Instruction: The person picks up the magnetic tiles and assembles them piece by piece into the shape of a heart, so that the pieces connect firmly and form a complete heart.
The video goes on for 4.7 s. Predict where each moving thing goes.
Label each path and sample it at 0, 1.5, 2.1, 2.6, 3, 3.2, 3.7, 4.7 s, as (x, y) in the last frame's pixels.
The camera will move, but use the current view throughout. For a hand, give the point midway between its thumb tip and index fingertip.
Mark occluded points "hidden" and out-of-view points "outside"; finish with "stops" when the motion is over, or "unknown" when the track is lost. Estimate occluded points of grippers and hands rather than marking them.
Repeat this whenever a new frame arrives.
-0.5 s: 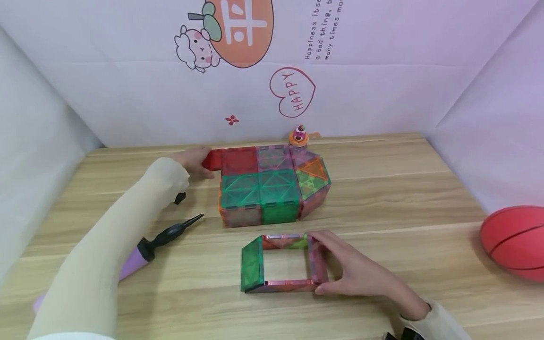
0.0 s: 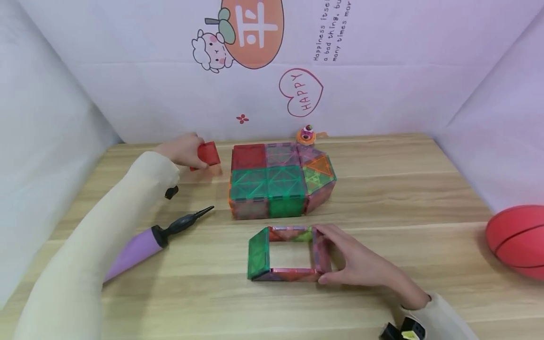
red square magnetic tile: (207, 154) (286, 242) (284, 242) (281, 245) (277, 250) (277, 251) (276, 259) (270, 236)
small trapezoid magnetic tile assembly: (287, 254) (282, 253) (282, 252) (281, 254) (279, 254) (278, 254) (273, 251) (267, 218)
left hand: (209, 160) (292, 243) (293, 242) (288, 248) (282, 252) (281, 253) (259, 233) (257, 213)
right hand: (317, 252) (309, 247) (307, 248) (305, 247) (301, 251) (302, 250) (306, 252) (291, 221)

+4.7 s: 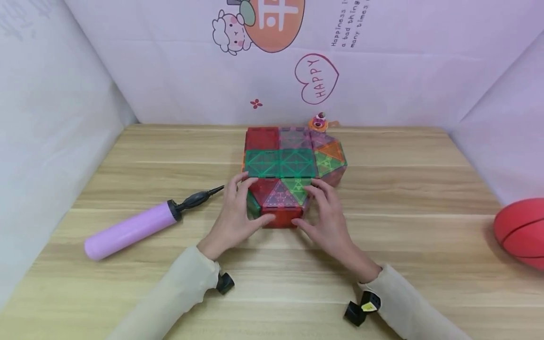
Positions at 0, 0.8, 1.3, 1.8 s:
red square magnetic tile: (282, 217) (334, 228) (342, 229) hidden
small trapezoid magnetic tile assembly: (280, 199) (318, 212) (323, 214) (367, 186)
large multicolored magnetic tile assembly: (292, 158) (295, 168) (299, 175) (314, 184)
left hand: (271, 194) (289, 203) (261, 159) (289, 209)
right hand: (303, 204) (350, 207) (343, 232) (387, 186)

